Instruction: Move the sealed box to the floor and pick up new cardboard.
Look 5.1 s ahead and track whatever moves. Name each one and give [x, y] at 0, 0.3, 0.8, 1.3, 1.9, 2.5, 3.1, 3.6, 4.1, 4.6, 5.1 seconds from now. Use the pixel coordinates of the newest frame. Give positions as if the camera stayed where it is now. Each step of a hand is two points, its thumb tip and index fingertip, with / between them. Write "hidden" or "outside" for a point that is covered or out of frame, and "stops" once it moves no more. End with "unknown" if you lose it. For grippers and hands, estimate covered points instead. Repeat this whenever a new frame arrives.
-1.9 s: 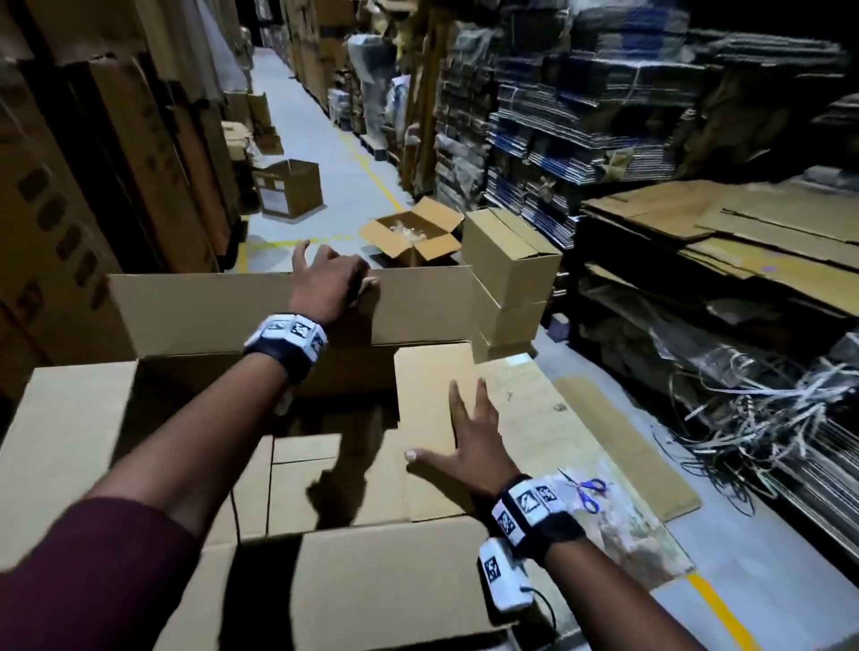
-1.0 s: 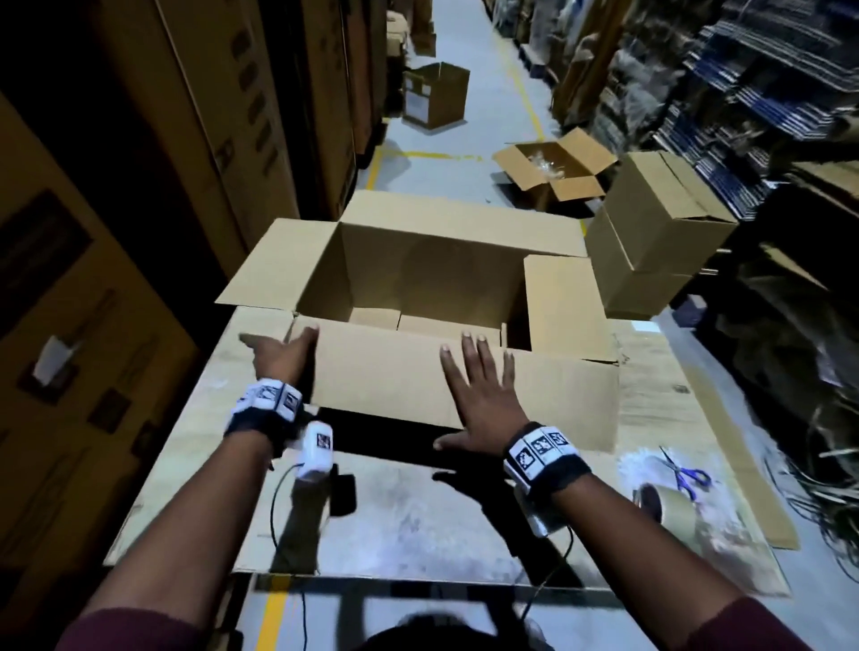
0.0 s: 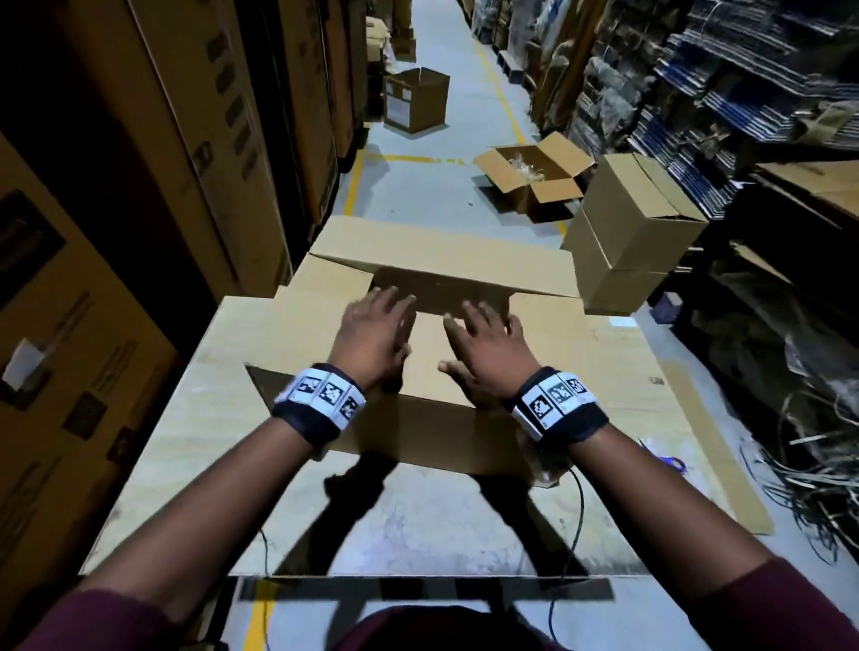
brown cardboard box: [427, 342] [427, 352] [444, 361] [462, 350] [497, 319] [663, 262] [818, 171] [729, 132] [690, 144] [701, 147] [694, 149]
left hand: [408, 347]/[411, 299] [480, 369]/[472, 341] [497, 362]/[492, 350] [618, 385]/[568, 371] [579, 389]/[546, 365] [731, 280]/[728, 241] outside [736, 142]/[763, 112] [681, 163]/[707, 140] [710, 163]/[715, 145] [784, 253]/[776, 228]
right hand: [442, 365]/[450, 316] [530, 333]/[541, 308] [607, 257]/[582, 282] [574, 332]/[551, 325] [579, 396]/[574, 339] [743, 298]/[755, 244] outside [768, 153]/[786, 120] [723, 168]/[730, 150] [737, 171]/[751, 149] [799, 248]/[807, 223]

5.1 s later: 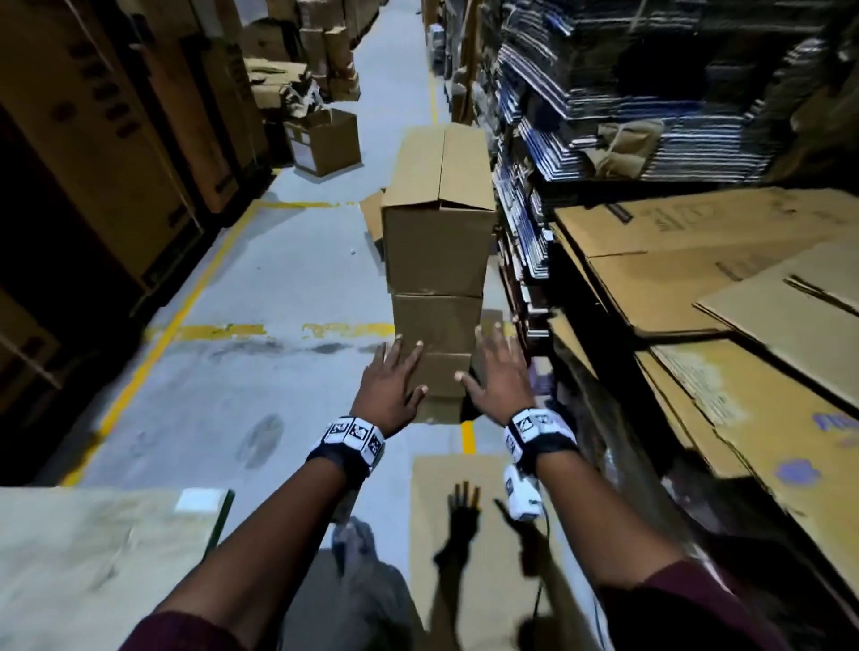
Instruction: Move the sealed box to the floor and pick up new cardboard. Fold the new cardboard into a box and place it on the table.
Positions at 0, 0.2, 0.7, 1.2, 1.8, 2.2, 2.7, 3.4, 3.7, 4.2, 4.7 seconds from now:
brown cardboard box: [483, 550] [483, 550] [483, 550] [472, 593] [433, 591] [432, 540] [214, 493] hidden hidden hidden hidden
left hand: [422, 387]/[416, 343] [435, 450]/[424, 405] [430, 552]/[426, 518] [422, 566]/[418, 569] [437, 556]/[436, 561] [408, 524]/[400, 527] [250, 433]/[262, 437] outside outside outside outside
right hand: [457, 374]/[480, 329] [461, 450]/[482, 404] [442, 558]/[453, 523] [433, 556]/[438, 528] [442, 565]/[450, 572] [473, 519]/[487, 488] [460, 547]/[487, 548] [138, 436]/[185, 442] outside outside outside

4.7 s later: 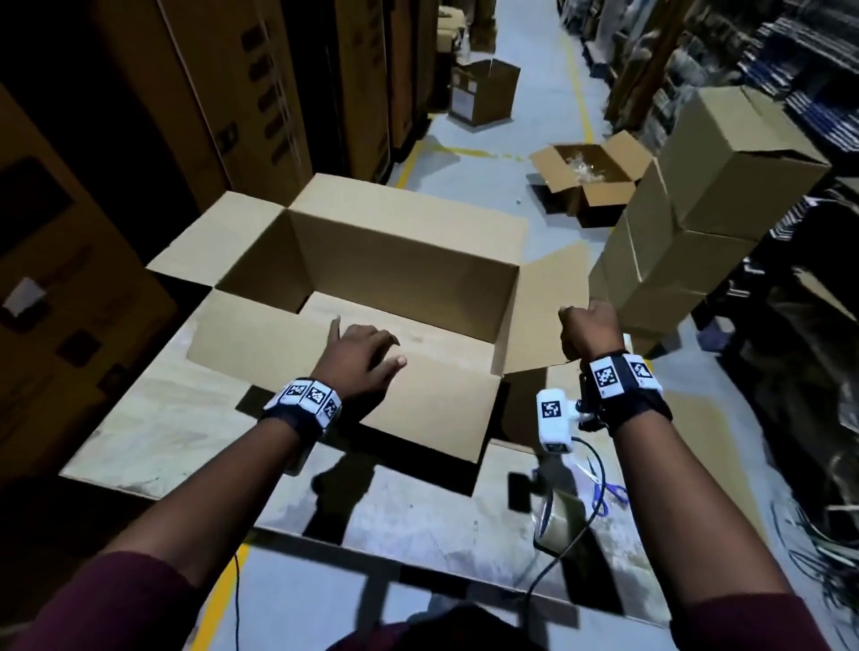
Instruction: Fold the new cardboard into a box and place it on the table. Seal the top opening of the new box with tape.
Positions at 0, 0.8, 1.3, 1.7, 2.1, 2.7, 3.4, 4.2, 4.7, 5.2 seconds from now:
brown cardboard box: [376, 322] [365, 320] [335, 331] [345, 322] [315, 313] [369, 327] [380, 321] [349, 335] [351, 342] [368, 343]
left hand: [403, 359]/[394, 349] [403, 358]/[411, 361] [189, 325]/[119, 315] [220, 343]/[248, 321] [195, 304]/[221, 325] [329, 332]/[337, 308] [422, 336]/[417, 306] [480, 326]/[457, 270] [478, 332]/[478, 304] [558, 472]/[556, 470]
right hand: [566, 312]/[572, 319] [441, 337]/[477, 313] [263, 407]/[294, 329] [260, 430]/[262, 361] [255, 339]/[289, 346] [313, 347]/[342, 323] [537, 217]/[530, 242] [483, 340]/[506, 309] [506, 344]/[529, 323] [548, 497]/[589, 502]

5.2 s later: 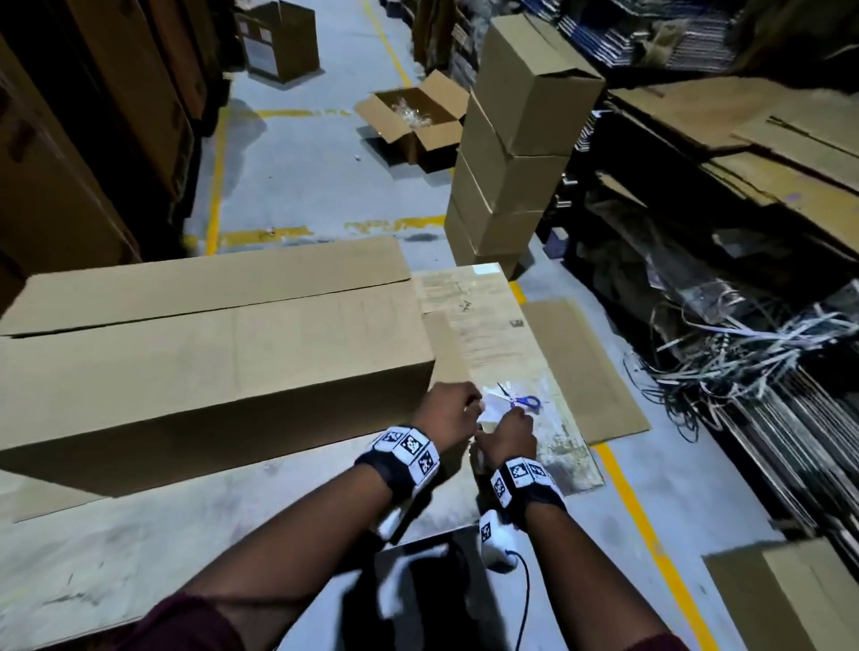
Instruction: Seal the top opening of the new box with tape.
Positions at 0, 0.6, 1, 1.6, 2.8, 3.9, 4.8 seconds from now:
roll of clear packing tape: hidden [539, 394] [554, 331] [347, 276] [156, 313] [159, 313] [303, 285]
left hand: [479, 406]/[476, 405] [516, 379]/[514, 388] [517, 324]/[516, 320] [300, 272]/[300, 272] outside [8, 356]/[31, 340] [129, 332]/[128, 289]
right hand: [475, 430]/[508, 419] [548, 403]/[553, 390] [568, 354]/[570, 321] [364, 306]/[362, 268] [114, 304]/[159, 307] [127, 297]/[148, 305] [269, 264]/[317, 265]

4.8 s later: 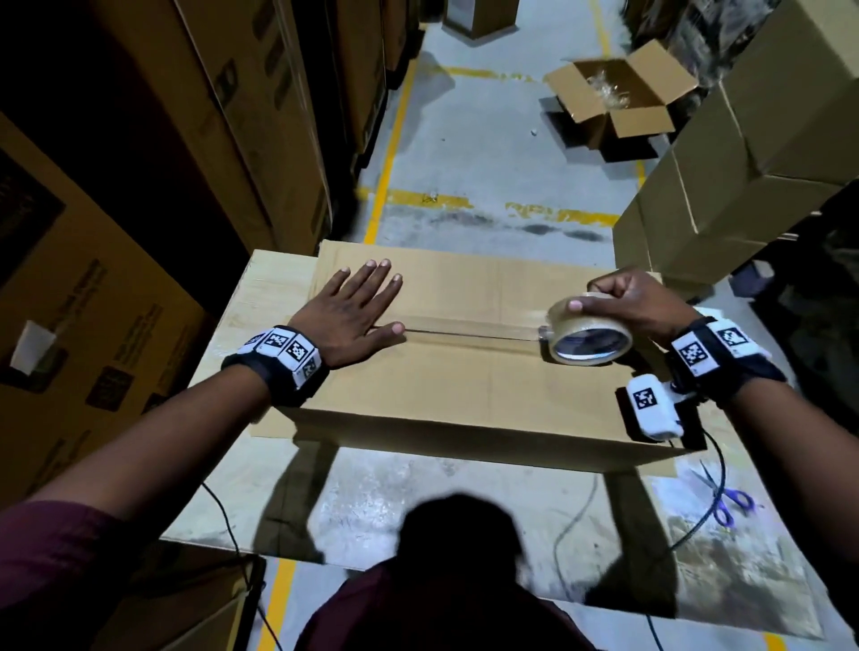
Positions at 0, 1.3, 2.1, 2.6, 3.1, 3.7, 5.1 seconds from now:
brown cardboard box: [470, 356] [470, 356] [486, 362] [504, 370] [524, 384] stops
roll of clear packing tape: [588, 332] [705, 370] [694, 375] [690, 376] [687, 372] [673, 399] [736, 384]
blue-handled scissors: [725, 498] [725, 498] [725, 498] [725, 498] hidden hidden [704, 482]
left hand: [402, 327]/[397, 277] [412, 332]/[402, 276] [571, 390]/[509, 331] [679, 414]/[605, 339] [672, 350]/[668, 298] [674, 371]/[628, 287] [717, 379]/[727, 370]
right hand: [568, 304]/[612, 315] [674, 324]/[708, 363] [688, 323]/[719, 362] [704, 321]/[688, 359] [705, 346]/[685, 338] [665, 376]/[646, 383] [706, 500]/[707, 502]

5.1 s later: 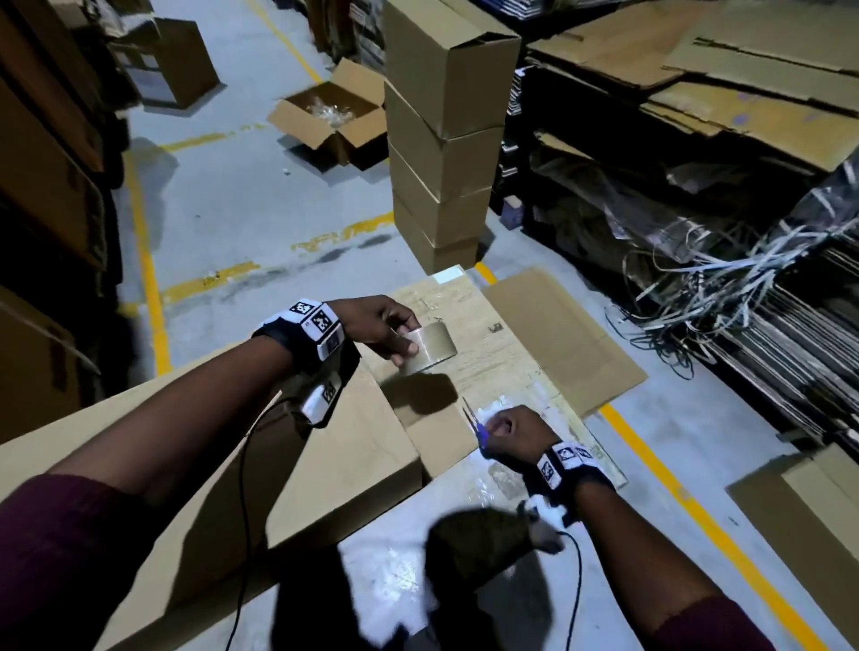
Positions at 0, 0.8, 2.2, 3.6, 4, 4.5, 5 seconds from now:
roll of clear packing tape: [428, 348] [428, 342] [379, 282] [391, 341] [382, 386] [376, 394] [365, 366]
blue-handled scissors: [479, 430] [403, 391] hidden [466, 409] stops
left hand: [412, 353]/[416, 340] [410, 355]/[413, 337] [366, 302]/[367, 290] [354, 340]/[387, 325] [357, 357]/[362, 349] [319, 293]/[311, 297] [317, 307]/[318, 306]
right hand: [489, 442]/[492, 443] [405, 395]/[395, 397] [365, 360]/[375, 376] [409, 375]/[412, 331] [386, 402]/[403, 397] [369, 349]/[385, 385] [359, 324]/[376, 356]

